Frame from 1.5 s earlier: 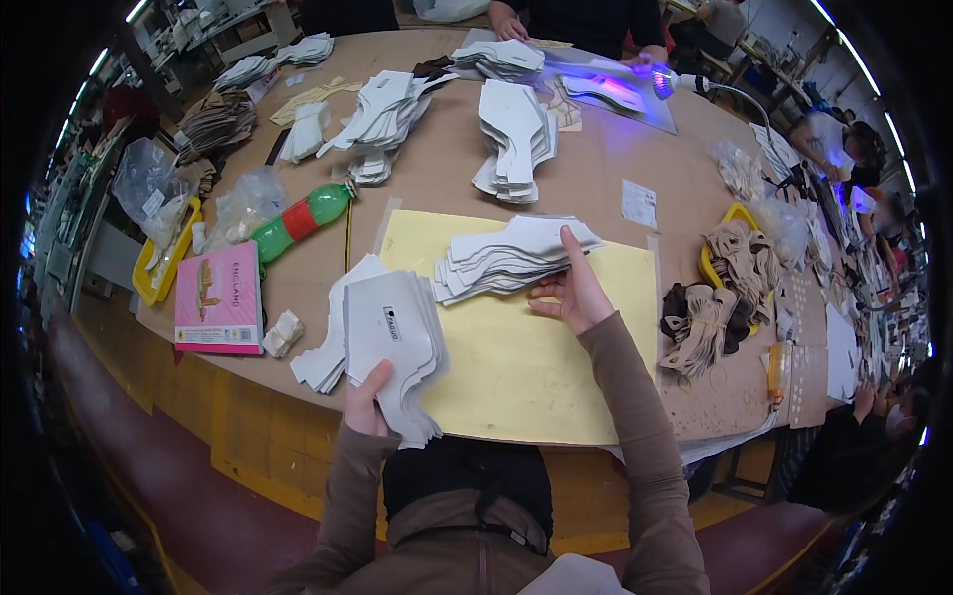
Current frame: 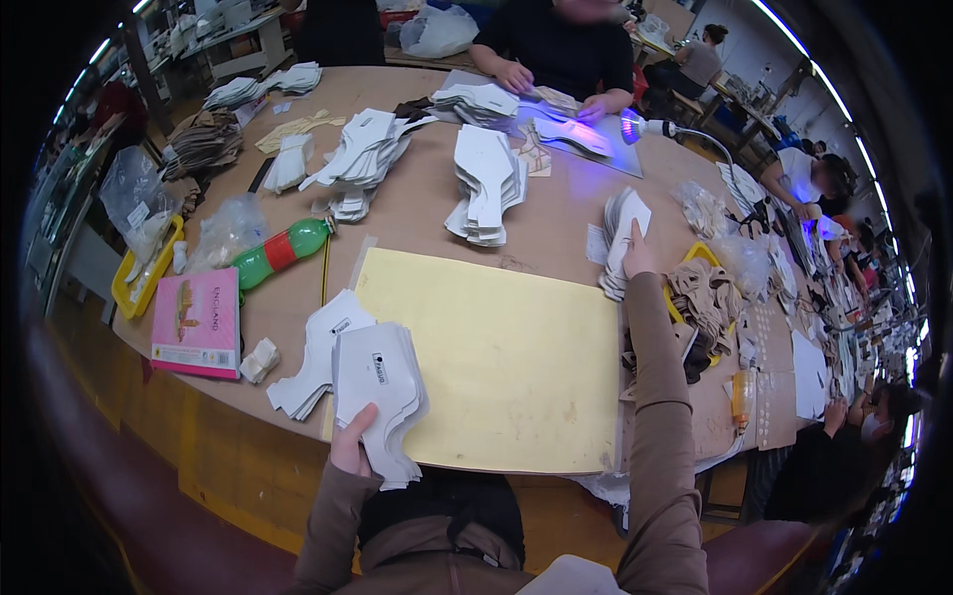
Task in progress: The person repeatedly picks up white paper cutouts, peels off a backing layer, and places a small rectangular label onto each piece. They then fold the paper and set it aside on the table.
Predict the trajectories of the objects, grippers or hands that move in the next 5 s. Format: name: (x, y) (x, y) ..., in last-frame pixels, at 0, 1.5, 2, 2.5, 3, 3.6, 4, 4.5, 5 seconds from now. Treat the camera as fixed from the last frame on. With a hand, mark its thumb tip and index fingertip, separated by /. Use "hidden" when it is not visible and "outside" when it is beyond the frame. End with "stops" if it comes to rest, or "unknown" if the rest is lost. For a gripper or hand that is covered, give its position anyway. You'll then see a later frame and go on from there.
stack of white cutouts with logo labels: (380, 394) (485, 424) (497, 432) (480, 433) (466, 430) (464, 424) (477, 428) stops
small bunch of plain white cutouts: hidden hidden hidden (485, 401) (476, 378) (470, 353) (470, 353) (470, 353) (475, 360)
left hand: (372, 405)/(369, 379) (475, 446)/(474, 397) (463, 463)/(459, 435) (468, 463)/(439, 403) (466, 454)/(422, 376) (460, 455)/(431, 369) (456, 449)/(433, 370) (455, 444)/(431, 372) (455, 441)/(430, 364)
right hand: (627, 241)/(629, 213) (506, 436)/(514, 363) (529, 433)/(528, 396) (516, 449)/(509, 427) (508, 416)/(494, 386) (496, 427)/(488, 388) (525, 413)/(512, 382) (527, 410)/(516, 389) (533, 393)/(529, 363)

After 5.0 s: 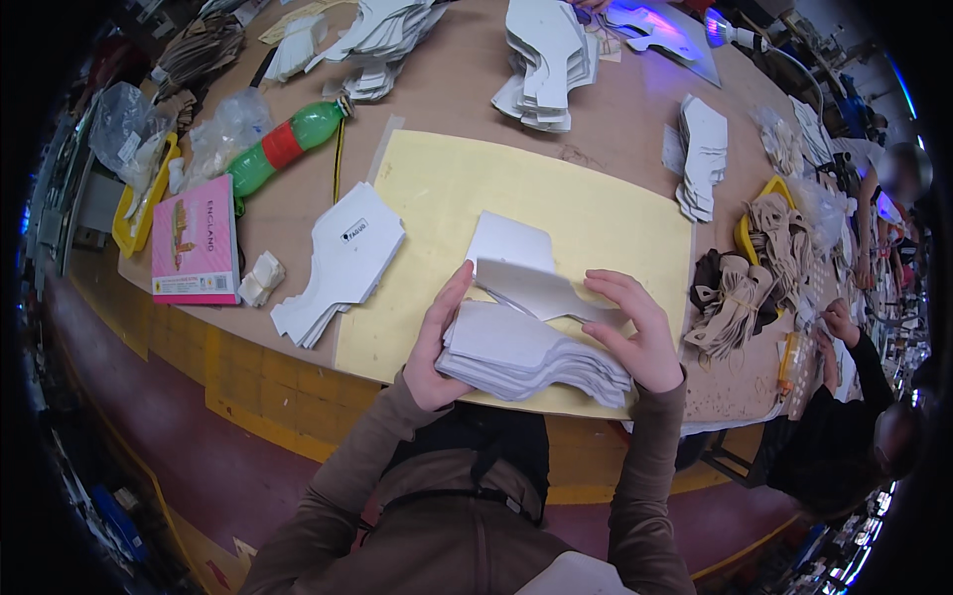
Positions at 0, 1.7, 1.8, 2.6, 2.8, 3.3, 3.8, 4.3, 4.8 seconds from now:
stack of white cutouts with logo labels: (521, 357) (516, 365) (516, 365) (514, 366) (517, 366) (524, 363) (526, 363) (538, 332) (516, 181)
small bunch of plain white cutouts: (524, 274) (532, 279) (531, 279) (520, 275) (565, 261) (656, 171) (702, 141) (712, 150) (712, 150)
right hand: (590, 321)/(589, 285) (589, 322)/(590, 293) (590, 324)/(592, 292) (544, 317)/(563, 263) (592, 298)/(605, 250) (669, 206)/(666, 193) (711, 147)/(711, 148) (541, 356)/(558, 302) (577, 329)/(590, 290)

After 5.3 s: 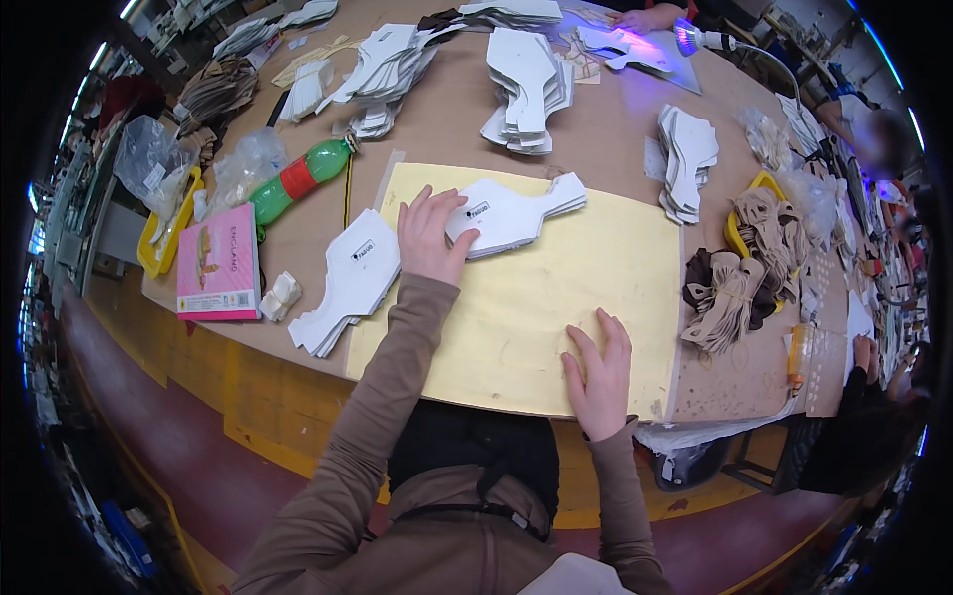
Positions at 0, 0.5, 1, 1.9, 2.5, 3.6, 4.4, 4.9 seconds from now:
single white cutout with backing layer: hidden (547, 342) (532, 356) (527, 370) (525, 364) (526, 358) (526, 356) (549, 357)
small rectangular logo label: hidden (523, 328) (528, 347) (523, 363) (523, 356) (524, 348) (523, 346) (540, 347)
left hand: (468, 230)/(462, 203) (491, 340)/(501, 314) (498, 384)/(502, 355) (484, 385)/(496, 367) (485, 386)/(514, 364) (500, 377)/(504, 355) (498, 366)/(480, 321) (493, 386)/(508, 369)
right hand: (571, 358)/(575, 332) (607, 384)/(609, 366) (561, 382)/(560, 350) (552, 391)/(546, 373) (546, 388)/(538, 365) (549, 386)/(544, 370) (545, 383)/(543, 362) (525, 398)/(531, 383)

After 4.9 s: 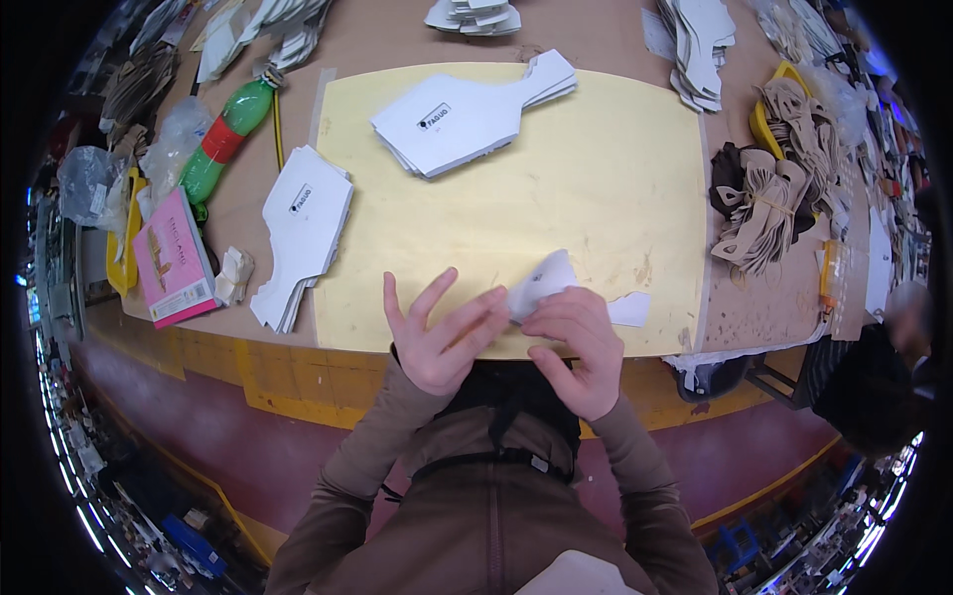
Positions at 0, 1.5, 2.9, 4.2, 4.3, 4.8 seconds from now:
single white cutout with backing layer: (551, 289) (547, 307) (545, 310) (540, 304) (537, 301) (526, 297)
small rectangular logo label: (539, 277) hidden hidden hidden hidden (504, 295)
left hand: (488, 328)/(503, 307) (474, 347)/(482, 343) (470, 335)/(470, 344) (481, 347)/(477, 337) (490, 351)/(486, 340) (455, 313)/(458, 310)
right hand: (527, 342)/(532, 324) (493, 347)/(497, 341) (493, 350)/(497, 344) (503, 361)/(505, 355) (504, 355)/(508, 351) (506, 363)/(514, 367)

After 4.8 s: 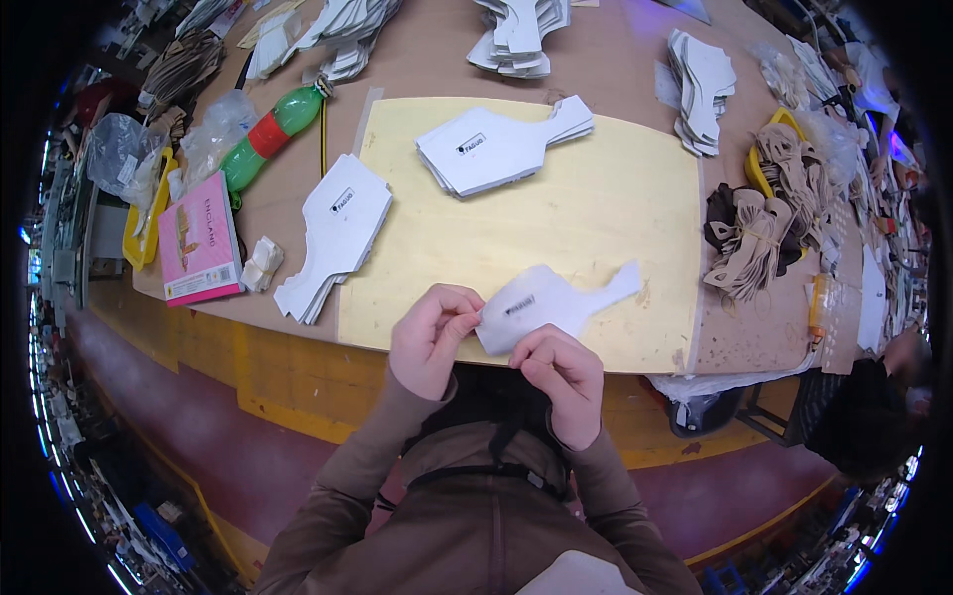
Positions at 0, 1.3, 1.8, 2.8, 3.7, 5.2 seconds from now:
single white cutout with backing layer: (539, 308) (538, 304) (521, 299) (538, 313) (578, 347) (696, 385)
small rectangular logo label: (520, 305) (558, 327) (533, 317) (519, 348) (557, 366) (558, 309)
left hand: (474, 318)/(477, 316) (408, 264)/(396, 238) (530, 362)/(535, 348) (511, 356)/(510, 343) (534, 359)/(539, 360) (529, 326)/(549, 306)
right hand: (518, 364)/(523, 370) (576, 367)/(580, 369) (552, 368)/(539, 354) (541, 378)/(533, 366) (603, 404)/(597, 387) (724, 367)/(744, 339)

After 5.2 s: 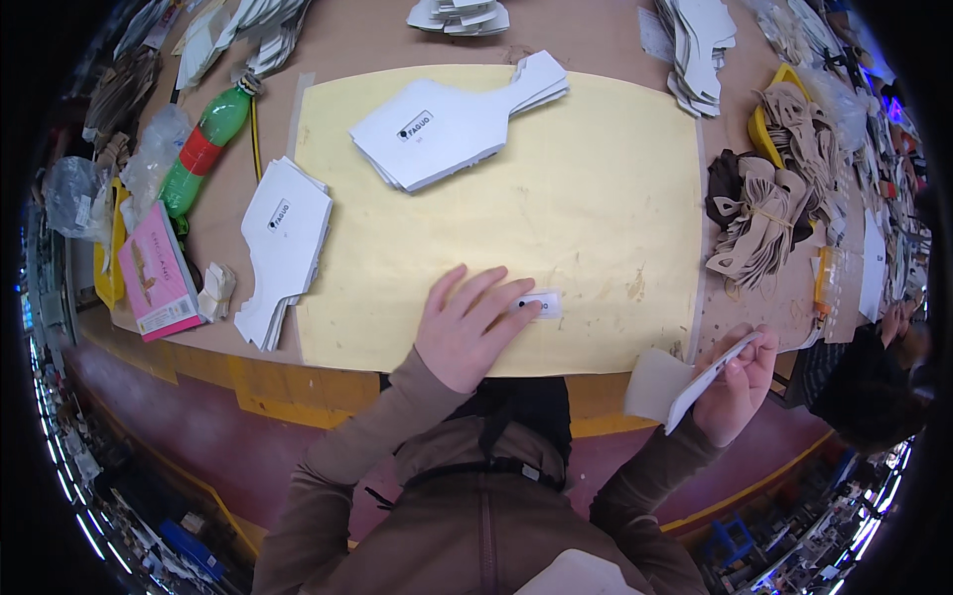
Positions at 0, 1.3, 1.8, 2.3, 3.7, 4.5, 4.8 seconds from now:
single white cutout with backing layer: (697, 384) (541, 327) (540, 322) stops
left hand: (507, 326)/(528, 303) (496, 329)/(488, 316) (496, 323)/(495, 314) stops
right hand: (728, 365)/(750, 332) (581, 335)/(581, 318) (578, 327)/(580, 312) (576, 327)/(578, 313) stops

